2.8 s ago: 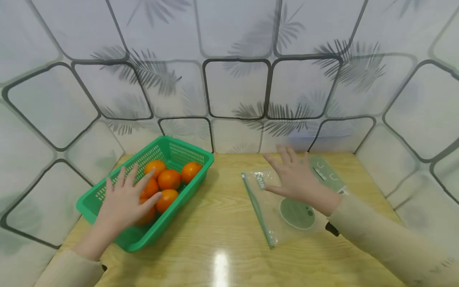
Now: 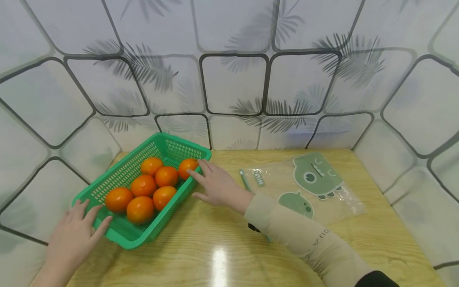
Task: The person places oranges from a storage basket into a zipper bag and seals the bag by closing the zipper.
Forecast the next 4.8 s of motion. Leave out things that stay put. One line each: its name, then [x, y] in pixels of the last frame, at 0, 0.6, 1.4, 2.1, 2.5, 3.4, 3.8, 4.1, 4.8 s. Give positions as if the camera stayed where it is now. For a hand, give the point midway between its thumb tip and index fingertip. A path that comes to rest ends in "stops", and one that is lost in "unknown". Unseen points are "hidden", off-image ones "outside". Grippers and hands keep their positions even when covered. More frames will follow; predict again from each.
left hand: [108, 211] [117, 221] [127, 223] [133, 224] [134, 224] [138, 217] [147, 208] [159, 203] [187, 201]
right hand: [190, 182] [190, 175] [196, 168] [197, 164] [196, 163] [201, 165] [209, 166] [215, 165] [232, 166]

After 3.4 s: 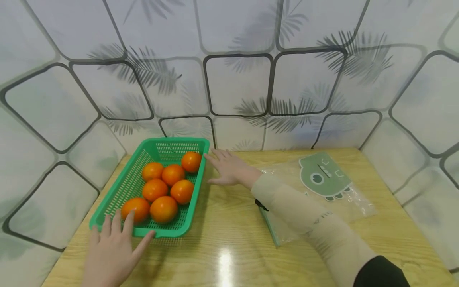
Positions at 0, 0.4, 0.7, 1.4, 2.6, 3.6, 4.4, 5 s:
left hand: [144, 220] [153, 211] [165, 206] [193, 203] [240, 220] [260, 227] stops
right hand: [206, 167] [214, 168] [220, 167] [237, 167] [260, 172] [262, 175] [265, 176] [263, 190]

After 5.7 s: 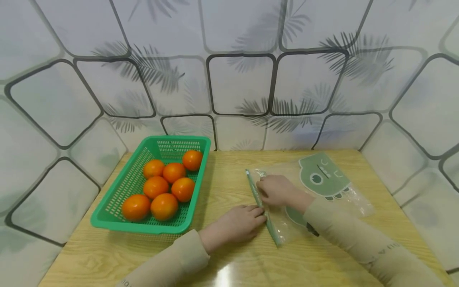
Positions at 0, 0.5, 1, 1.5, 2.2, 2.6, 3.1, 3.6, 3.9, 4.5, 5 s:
clear zipper bag with green dinosaur print: [309, 196] [306, 198] [302, 195] [297, 189] [295, 183] [293, 180] [288, 179] [286, 180] [284, 179] [282, 178] [278, 179]
left hand: [262, 224] [260, 223] [255, 219] [246, 204] [247, 187] [245, 172] [245, 163] [244, 160] [240, 159] [233, 162] [227, 163]
right hand: [265, 194] [267, 185] [272, 173] [273, 162] [274, 152] [272, 149] [267, 146] [265, 155] [267, 155] [270, 153] [272, 150]

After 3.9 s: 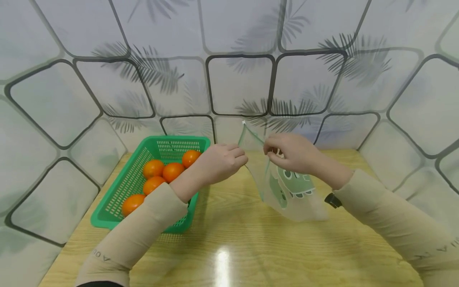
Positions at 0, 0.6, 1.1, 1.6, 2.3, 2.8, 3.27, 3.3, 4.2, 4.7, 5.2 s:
clear zipper bag with green dinosaur print: [283, 179] [281, 177] [277, 179] [276, 179] [272, 186] [273, 181] stops
left hand: [239, 159] [232, 162] [226, 163] [223, 165] [215, 173] [220, 171] [222, 162] [221, 161] [203, 154] [191, 153] [185, 151]

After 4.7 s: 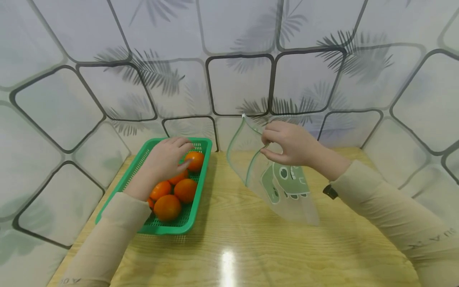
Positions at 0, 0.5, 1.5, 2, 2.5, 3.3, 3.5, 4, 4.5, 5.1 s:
left hand: [193, 154] [188, 152] [193, 157] [196, 157] [201, 159] [201, 159] [201, 159] [200, 160] [199, 160] [198, 155]

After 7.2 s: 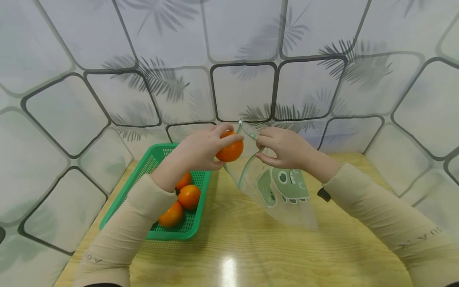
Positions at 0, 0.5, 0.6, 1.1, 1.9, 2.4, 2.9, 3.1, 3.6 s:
orange: [229, 147] [234, 152] [235, 153] [285, 201] stops
left hand: [233, 150] [238, 156] [239, 156] [239, 156] [230, 153] [223, 152] [216, 153] [210, 154] [197, 160]
right hand: [259, 154] [259, 153] [259, 153] [259, 151] [261, 148] [262, 146] [264, 140] [265, 139] [265, 137]

